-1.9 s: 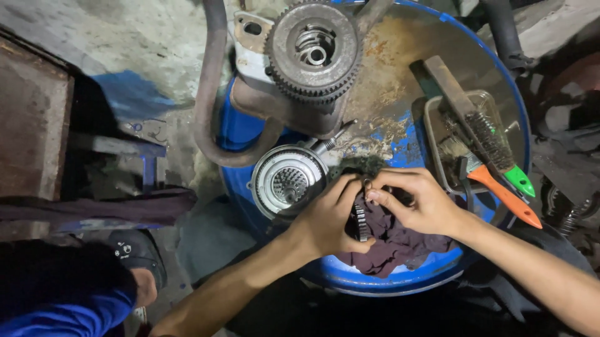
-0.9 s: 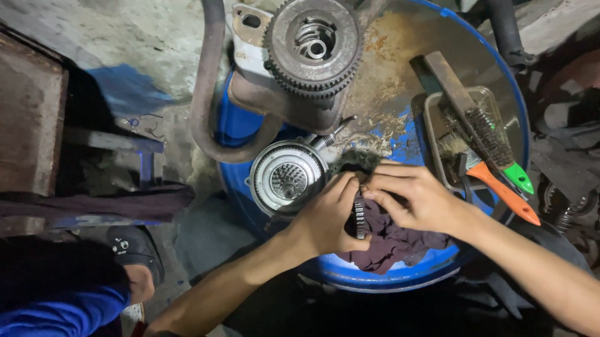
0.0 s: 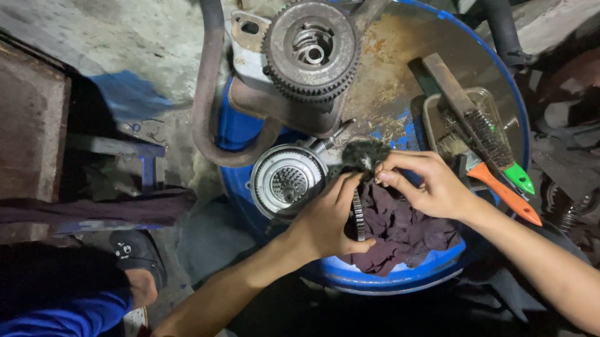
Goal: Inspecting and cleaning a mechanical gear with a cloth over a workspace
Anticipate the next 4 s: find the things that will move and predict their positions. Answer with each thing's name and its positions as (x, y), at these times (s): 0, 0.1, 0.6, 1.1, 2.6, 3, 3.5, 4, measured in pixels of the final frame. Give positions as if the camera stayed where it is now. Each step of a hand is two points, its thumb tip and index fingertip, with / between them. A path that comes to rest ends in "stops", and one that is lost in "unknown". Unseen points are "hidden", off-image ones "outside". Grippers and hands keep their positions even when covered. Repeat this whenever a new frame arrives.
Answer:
dark green scouring pad: (365, 155) (364, 161) (360, 163) (362, 164) (356, 165) (356, 166) (357, 166) (360, 163)
left hand: (371, 240)/(365, 173) (371, 241)/(366, 174) (376, 240)/(367, 177) (374, 241)/(370, 185) (365, 247)/(358, 176) stops
right hand: (378, 171)/(382, 184) (370, 180)/(375, 192) (371, 185)/(375, 197) (376, 186)/(377, 199) (362, 188)/(368, 201) (362, 188)/(366, 200) (362, 190)/(366, 202) (363, 184)/(367, 195)

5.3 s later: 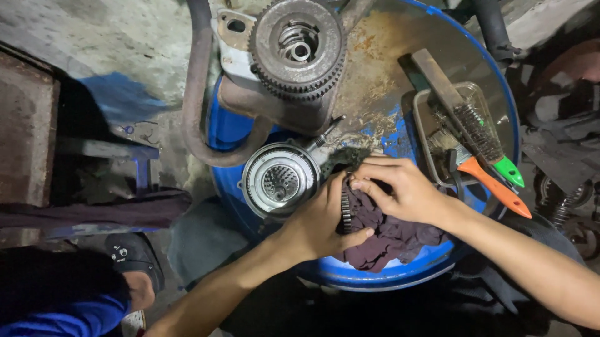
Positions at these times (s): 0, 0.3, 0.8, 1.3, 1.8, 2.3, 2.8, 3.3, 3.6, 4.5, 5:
small toothed metal gear: (345, 208) (348, 208) (347, 210) (346, 210) (347, 212) (346, 212) (345, 211) (358, 215) (355, 214) (356, 212) (346, 209)
left hand: (371, 234)/(349, 168) (371, 236)/(350, 170) (368, 236)/(354, 170) (365, 235)/(354, 170) (373, 230)/(356, 171) (367, 234)/(356, 174) (366, 236)/(353, 175) (364, 247)/(360, 187) (362, 247)/(354, 195) (367, 243)/(353, 195) (364, 238)/(346, 197)
right hand: (353, 181)/(357, 191) (356, 179)/(360, 190) (367, 171)/(369, 181) (359, 175)/(365, 187) (356, 180)/(359, 191) (352, 183)/(355, 192) (352, 185)/(357, 193) (369, 196)/(377, 200) (366, 185)/(369, 191) (365, 187)/(360, 192) (351, 186)/(353, 192)

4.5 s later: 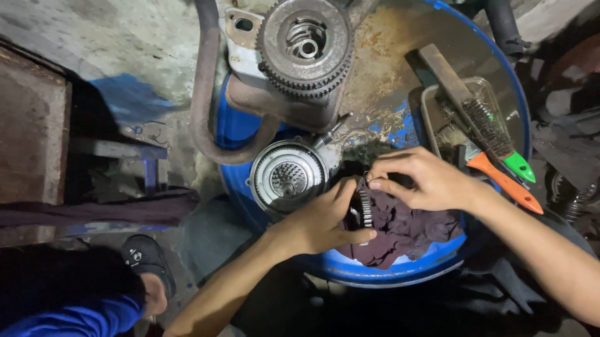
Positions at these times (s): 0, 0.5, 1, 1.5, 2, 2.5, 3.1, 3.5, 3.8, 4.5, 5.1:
small toothed metal gear: (364, 208) (354, 206) (349, 203) (352, 207) (362, 215) (362, 211) (363, 213) (366, 215) (361, 212) stops
left hand: (375, 239)/(361, 192) (372, 234)/(354, 193) (367, 233)/(351, 194) (366, 241)/(352, 197) (383, 254)/(358, 185) (366, 241)/(365, 178) (366, 241)/(364, 183) (367, 239)/(369, 182) (367, 239)/(362, 181) (368, 241)/(367, 183) (366, 241)/(368, 180)
right hand: (372, 183)/(367, 188) (358, 182)/(360, 188) (359, 185)/(360, 192) (362, 187)/(359, 192) (371, 187)/(365, 193) (377, 190)/(378, 195) (379, 185)/(378, 192) (380, 188)/(380, 195) (371, 184)/(372, 192) (380, 188)/(380, 193) (387, 183)/(387, 190)

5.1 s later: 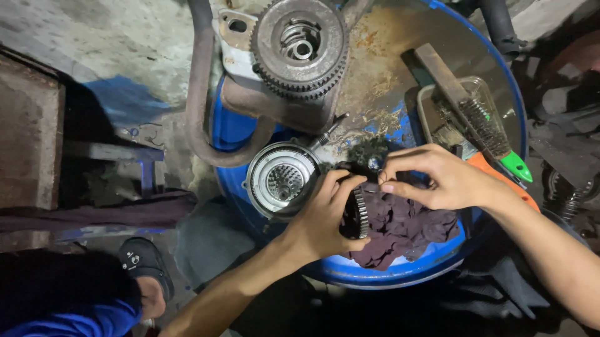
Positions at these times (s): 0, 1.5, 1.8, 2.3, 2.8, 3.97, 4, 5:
dark green scouring pad: (369, 154) (359, 158) (362, 155) (366, 155) (354, 161) stops
right hand: (384, 184)/(384, 192) (365, 185)/(371, 193) (365, 180)/(373, 190) (367, 186)/(372, 189) (360, 189)/(368, 197) stops

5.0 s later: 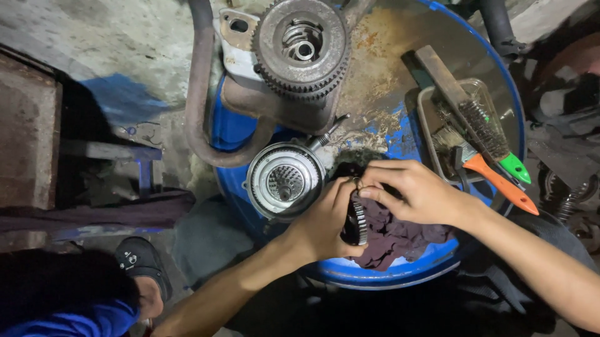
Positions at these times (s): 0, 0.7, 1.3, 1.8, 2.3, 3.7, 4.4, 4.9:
dark green scouring pad: (355, 163) (363, 162) (364, 158) (368, 158) (364, 160) (363, 156) stops
left hand: (365, 244)/(362, 187) (355, 240)/(361, 186) (357, 242)/(361, 185) (358, 239)/(363, 185) (357, 240)/(364, 187) (356, 238)/(360, 185) (359, 235)/(360, 171) (381, 239)/(361, 188)
right hand: (361, 187)/(366, 195) (369, 191)/(374, 200) (370, 187)/(371, 194) (373, 188)/(377, 194) (369, 192)/(371, 200) (367, 185)/(368, 194) (365, 186)/(371, 194) (363, 190)/(369, 195)

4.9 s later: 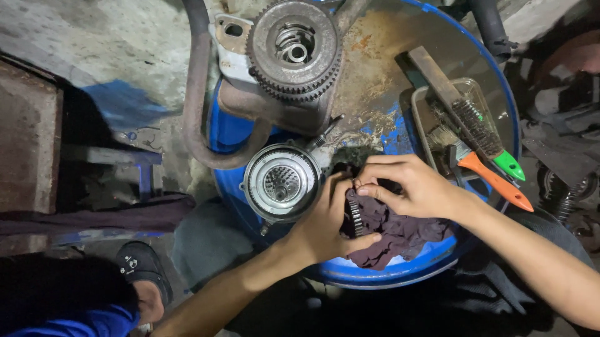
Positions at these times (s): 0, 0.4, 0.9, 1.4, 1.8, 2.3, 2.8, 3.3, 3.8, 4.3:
right hand: (357, 188)/(363, 193) (367, 177)/(366, 181) (352, 197)/(354, 201) (358, 194)/(358, 199) (369, 193)/(369, 194) (366, 194)/(371, 194) (365, 179)/(366, 186) (362, 189)/(366, 194) (351, 194)/(353, 199) (361, 189)/(365, 193)

